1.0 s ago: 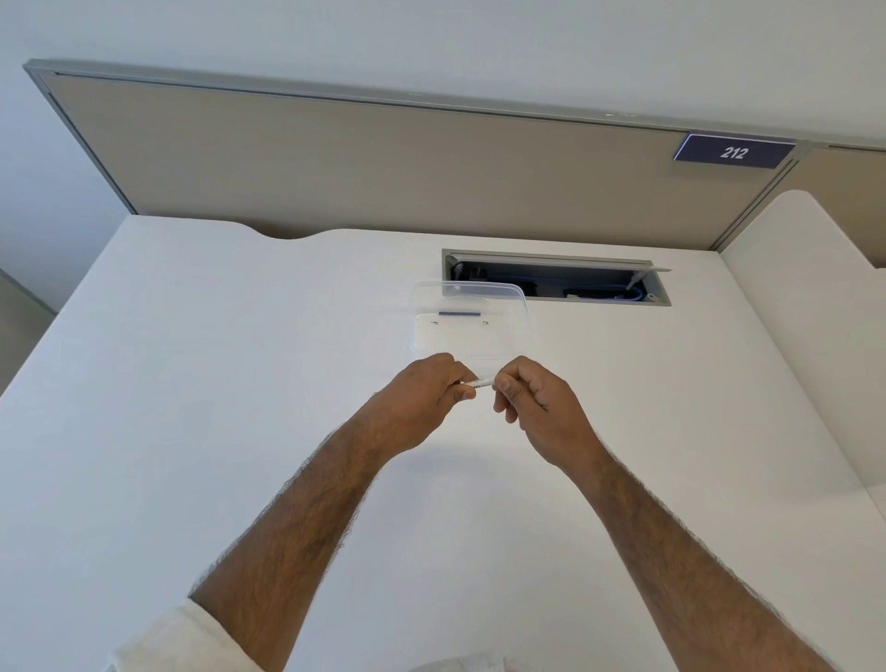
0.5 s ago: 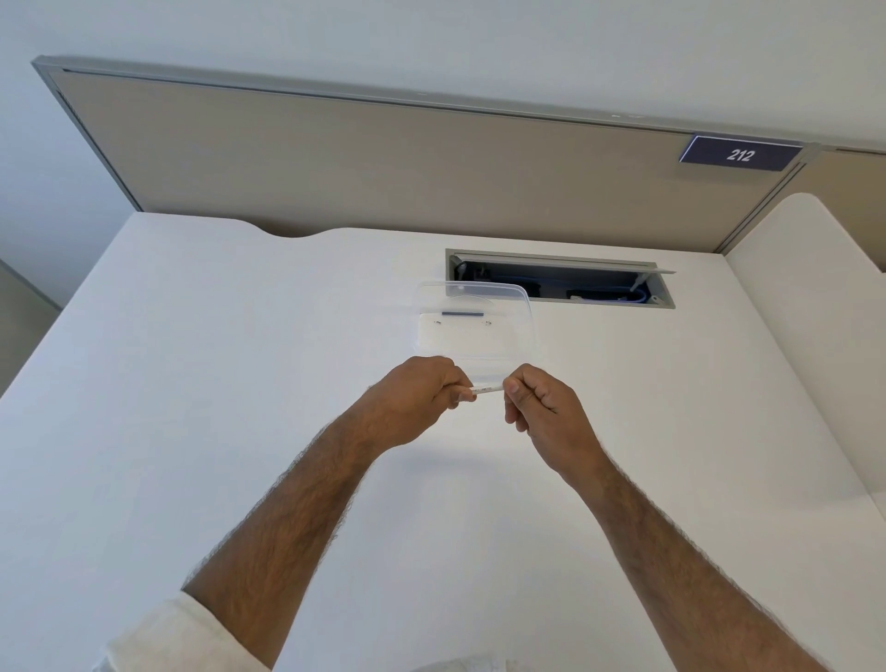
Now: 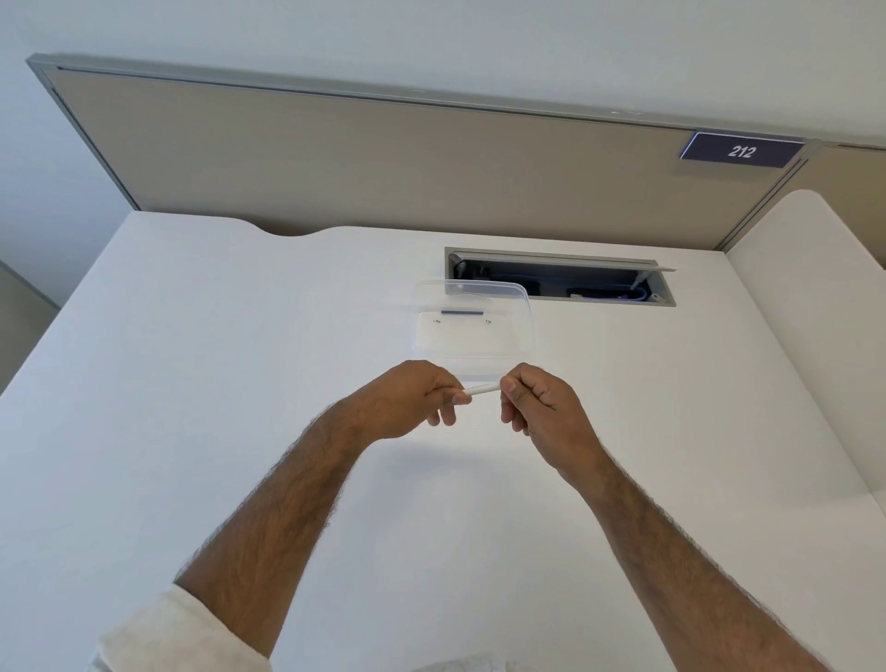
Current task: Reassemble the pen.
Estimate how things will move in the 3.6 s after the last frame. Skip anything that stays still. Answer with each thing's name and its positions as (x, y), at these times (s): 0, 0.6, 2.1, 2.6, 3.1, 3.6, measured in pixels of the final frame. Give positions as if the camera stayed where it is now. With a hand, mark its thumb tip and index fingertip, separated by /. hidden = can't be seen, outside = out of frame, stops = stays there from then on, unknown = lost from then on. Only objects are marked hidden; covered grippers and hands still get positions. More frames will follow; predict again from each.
white pen with black cap: (482, 389) (477, 386) (471, 406) (479, 432) stops
left hand: (463, 393)/(461, 410) (461, 386)/(455, 386) (463, 408)/(463, 390) (474, 417)/(472, 427) (479, 428)/(479, 435) (473, 428)/(472, 434)
right hand: (506, 381)/(507, 407) (505, 385)/(503, 413) (488, 435)/(491, 444) (483, 460)/(488, 464) (484, 433)/(489, 439) (484, 434)/(493, 441)

